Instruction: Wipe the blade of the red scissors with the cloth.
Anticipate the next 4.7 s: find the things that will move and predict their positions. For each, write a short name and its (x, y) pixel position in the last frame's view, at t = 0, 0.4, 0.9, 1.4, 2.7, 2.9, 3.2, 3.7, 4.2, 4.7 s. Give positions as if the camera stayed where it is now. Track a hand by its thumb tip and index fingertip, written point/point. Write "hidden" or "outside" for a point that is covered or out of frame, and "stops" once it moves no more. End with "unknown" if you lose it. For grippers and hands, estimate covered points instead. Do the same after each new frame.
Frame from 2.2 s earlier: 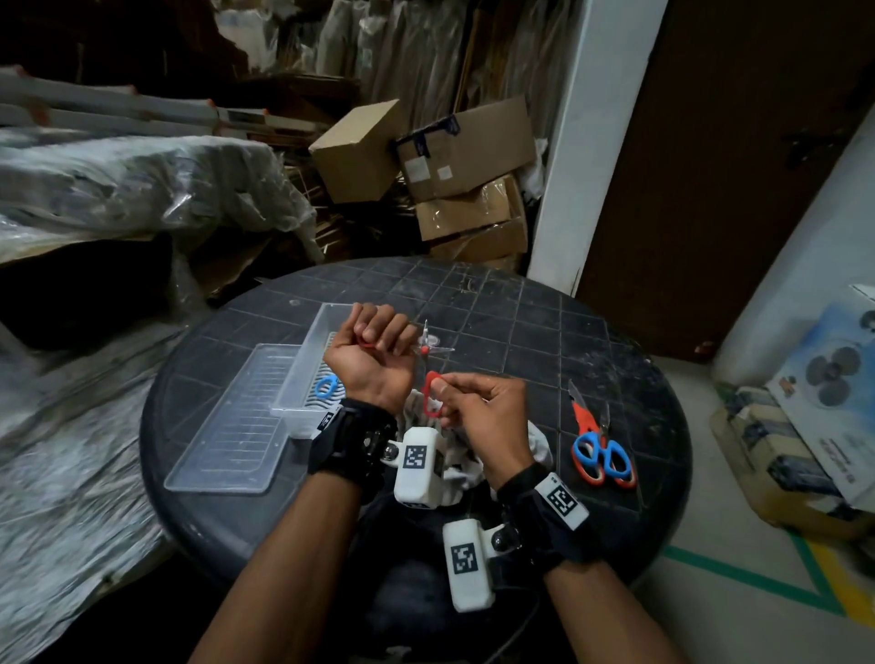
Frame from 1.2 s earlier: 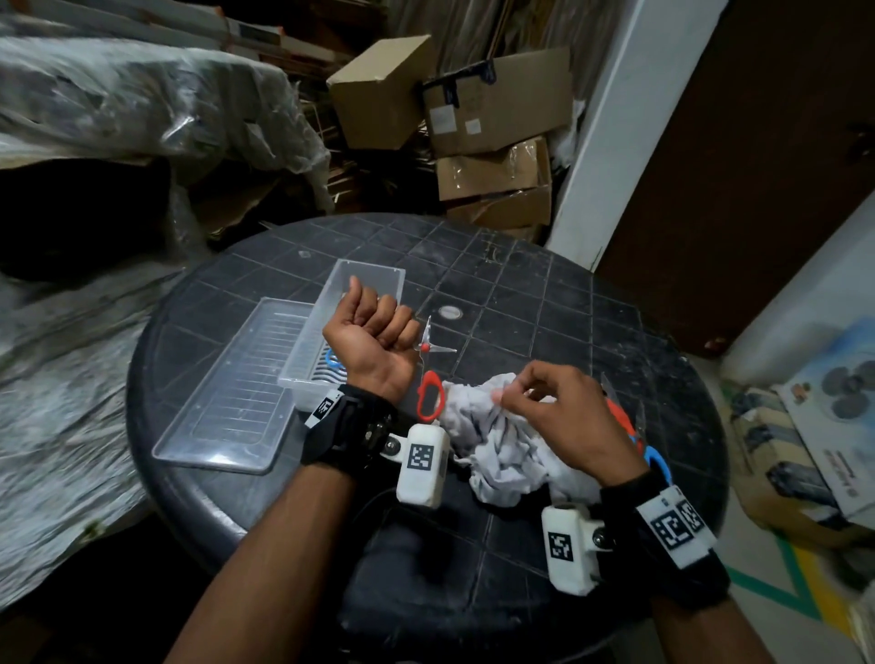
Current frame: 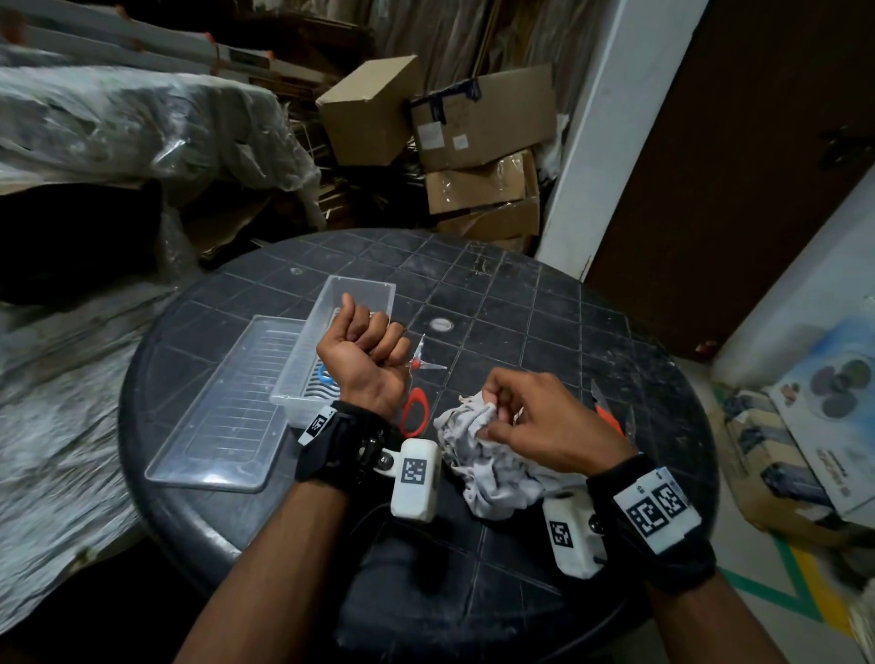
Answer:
small red scissors: (413, 376) (421, 382) (427, 386) (427, 385) (423, 381) (421, 379) (417, 375) (418, 381) (411, 383) (420, 403)
white cloth: (492, 459) (482, 437) (460, 443) (453, 440) (452, 438) (457, 443) (471, 440) (456, 442) (510, 432) (461, 439)
left hand: (356, 299)/(356, 343) (364, 301)/(363, 345) (368, 303)/(366, 350) (364, 312)/(369, 358) (358, 315)/(361, 359) stops
right hand: (482, 427)/(491, 414) (476, 372)/(483, 378) (444, 380)/(452, 367) (437, 359)/(442, 369) (435, 363)/(446, 378) (453, 363)/(456, 373) (470, 361)/(474, 365) (430, 365)/(434, 373) (418, 360)/(421, 366) (430, 352)/(431, 357)

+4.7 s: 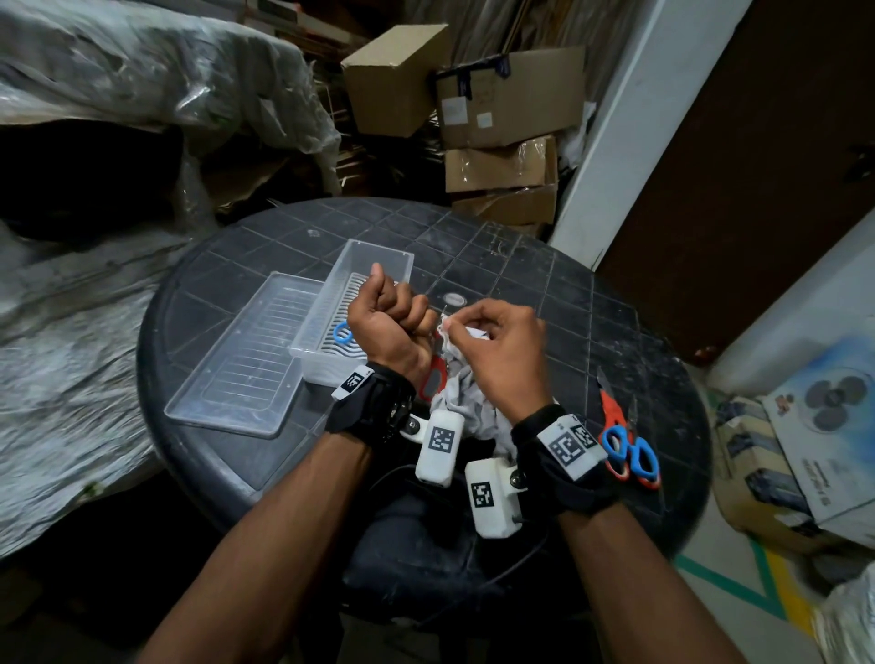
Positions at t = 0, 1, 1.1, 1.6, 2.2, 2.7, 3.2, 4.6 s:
small red scissors: (436, 367) (433, 344) (432, 345) (438, 373) (443, 361) (450, 321) (519, 282) (450, 286)
white cloth: (474, 404) (494, 401) (493, 397) (494, 419) (491, 421) (490, 432) (496, 395) (480, 400)
left hand: (386, 270)/(380, 314) (379, 266)/(375, 309) (381, 266)/(375, 309) (442, 286)/(416, 307) (427, 273)/(407, 303) (367, 254)/(401, 274) (500, 322)/(502, 315) (404, 282)/(394, 270)
right hand: (450, 319)/(451, 323) (490, 329)/(488, 330) (490, 320)/(493, 324) (472, 353)/(474, 351) (482, 347)/(491, 345) (463, 353)/(460, 356) (513, 319)/(501, 321) (477, 330)/(469, 338)

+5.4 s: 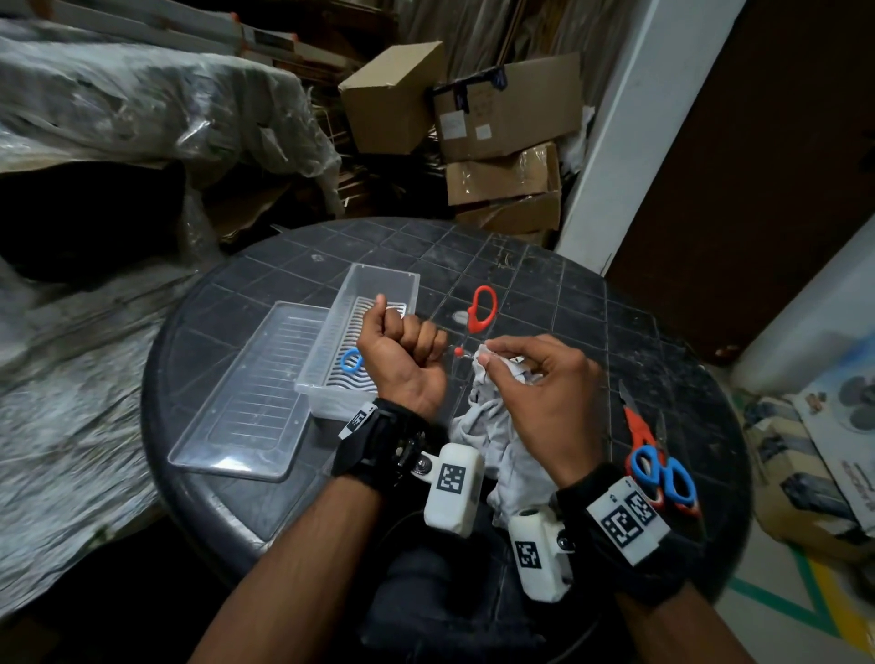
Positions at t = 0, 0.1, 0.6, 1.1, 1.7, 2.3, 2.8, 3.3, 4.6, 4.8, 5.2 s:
white cloth: (499, 438) (495, 438) (487, 439) (481, 437) (483, 442) (486, 443) (506, 427) (485, 437) (483, 436) (484, 434) (502, 431)
left hand: (390, 301)/(392, 345) (385, 299)/(389, 345) (386, 300)/(390, 345) (389, 310)/(390, 354) (395, 313)/(396, 356) (400, 315)/(401, 359) (389, 305)/(390, 351) (391, 307)/(391, 352) (404, 309)/(403, 357) (403, 306)/(401, 355) (381, 303)/(384, 348)
right hand: (486, 353)/(490, 346) (480, 352)/(484, 346) (467, 352)/(471, 350) (468, 348)/(470, 352) (468, 349)/(472, 354) (474, 353)/(480, 356) (516, 346)/(519, 340) (466, 342)/(469, 344) (483, 357)/(488, 360) (487, 358)/(491, 362) (521, 357)/(521, 354)

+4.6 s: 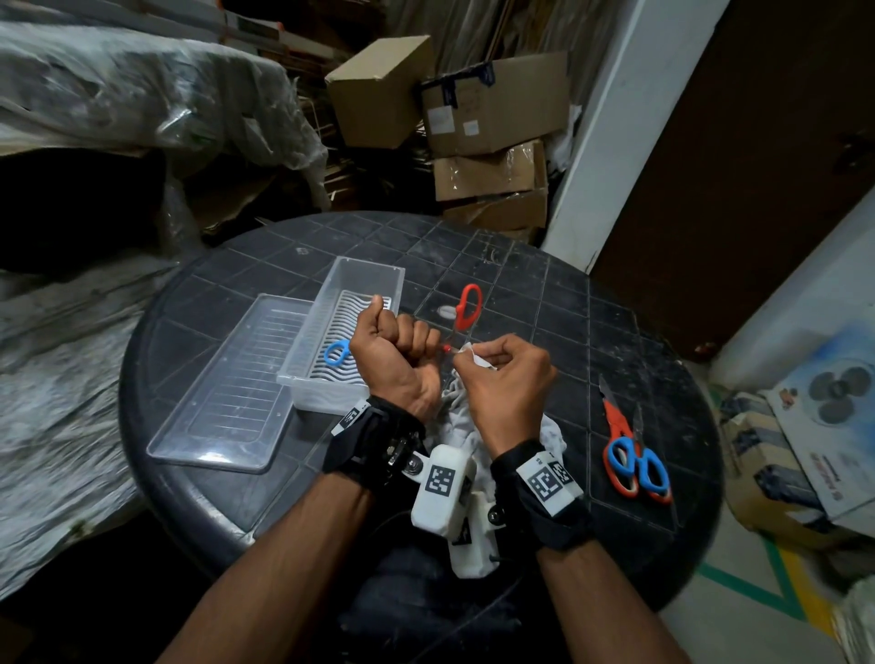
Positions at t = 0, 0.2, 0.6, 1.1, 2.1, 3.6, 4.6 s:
small red scissors: (455, 338) (454, 338) (435, 331) (443, 332) (457, 342) (436, 325) (525, 323)
white cloth: (465, 427) (465, 426) (482, 422) (470, 429) (479, 432) (479, 427) (538, 450)
left hand: (387, 302)/(385, 349) (386, 298)/(384, 347) (365, 296)/(366, 340) (370, 298)/(369, 342) (388, 300)/(383, 348) (355, 291)/(366, 330) (455, 303)/(466, 293)
right hand: (465, 350)/(470, 353) (469, 351)/(473, 355) (502, 350)/(502, 347) (445, 338)/(448, 331) (462, 350)/(460, 362) (486, 349)/(479, 346) (551, 336)/(563, 316)

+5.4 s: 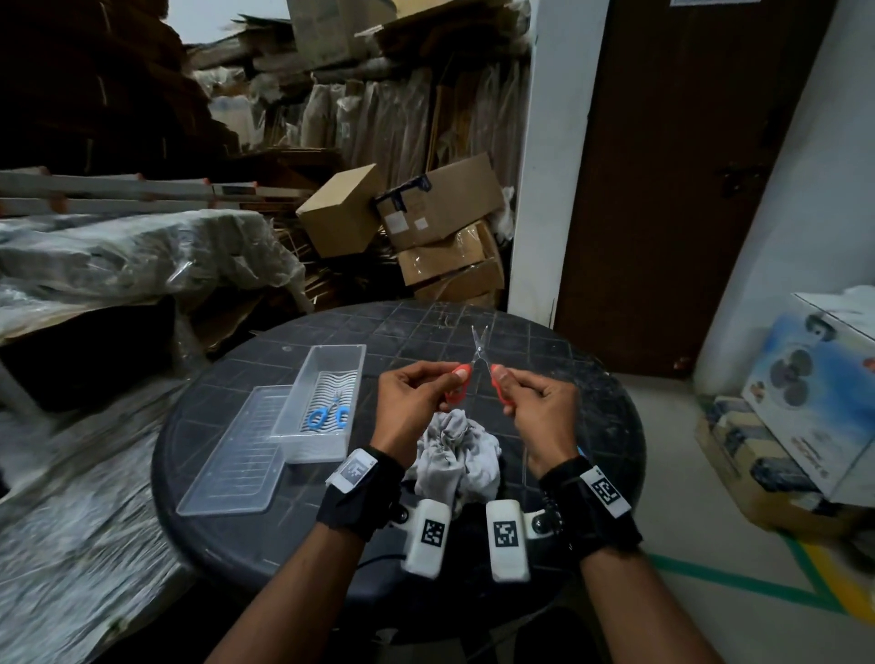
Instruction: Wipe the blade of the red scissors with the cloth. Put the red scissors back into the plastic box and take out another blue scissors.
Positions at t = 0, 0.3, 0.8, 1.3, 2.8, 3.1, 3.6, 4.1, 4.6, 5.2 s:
small red scissors: (479, 361) (520, 382) (568, 415) (567, 440) (571, 448) stops
white cloth: (455, 459) (455, 459) (455, 459) (455, 459) (455, 459) (455, 459) (455, 459) (455, 459) (455, 459) (425, 436)
small blue scissors: (328, 415) (328, 415) (328, 415) (328, 415) (328, 415) (324, 417) (318, 420) (333, 358) (416, 355) (404, 355)
left hand: (462, 371)/(460, 370) (511, 386)/(507, 389) (552, 424)/(550, 420) (559, 435)/(550, 438) (347, 397)/(339, 388) (335, 402)/(330, 389) (326, 403)/(316, 392) (341, 365)/(337, 375) (388, 364)/(385, 376) (354, 339)/(363, 331)
right hand: (497, 368)/(498, 368) (532, 384)/(529, 386) (588, 422)/(581, 423) (578, 444)/(580, 449) (355, 401)/(357, 410) (354, 423)/(353, 425) (343, 414)/(346, 420) (352, 360)/(352, 358) (438, 368)/(439, 371) (427, 377)/(424, 374)

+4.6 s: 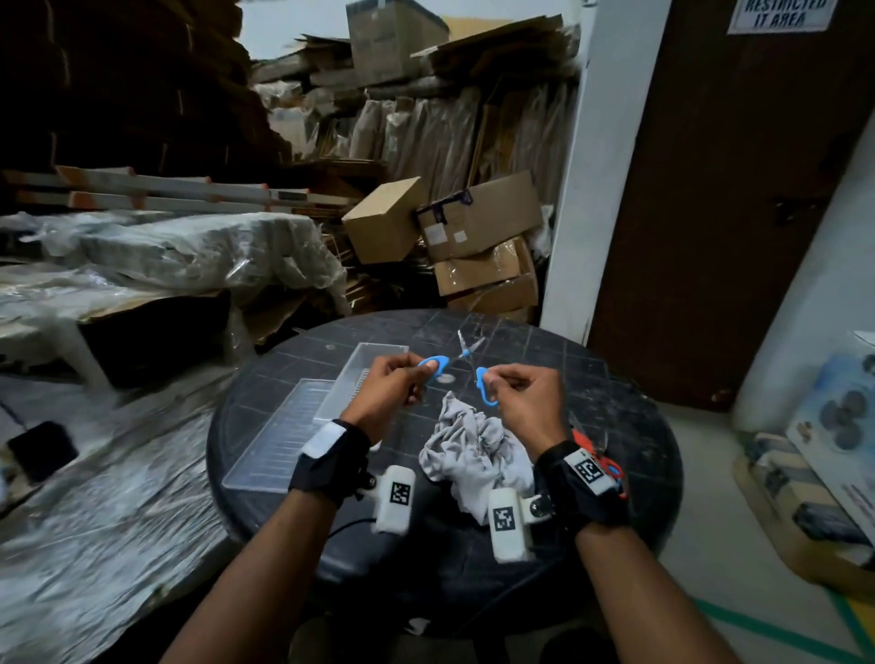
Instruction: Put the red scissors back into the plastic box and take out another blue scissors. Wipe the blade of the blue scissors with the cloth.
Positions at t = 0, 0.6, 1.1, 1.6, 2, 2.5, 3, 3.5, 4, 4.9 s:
white cloth: (472, 456) (466, 438) (470, 460) (464, 455) (470, 452) (470, 451) (468, 456) (468, 453) (455, 452) (452, 455)
small blue scissors: (463, 359) (450, 357) (438, 371) (414, 400) (413, 407) (412, 407) (413, 406) stops
left hand: (435, 366)/(432, 377) (403, 341)/(413, 333) (392, 333)/(394, 359) (371, 354)/(373, 382) (372, 363)/(374, 390) (371, 364)/(374, 391) (374, 364)/(375, 390) (368, 368)/(373, 392) (371, 367)/(375, 394) (375, 368)/(379, 397)
right hand: (483, 373)/(483, 377) (470, 382)/(468, 379) (454, 395)/(453, 392) (444, 415)/(454, 398) (470, 397)/(479, 406) (462, 411)/(471, 396) (458, 409)/(469, 407) (470, 404)/(461, 403) (429, 404)/(435, 397) (428, 398)/(436, 402)

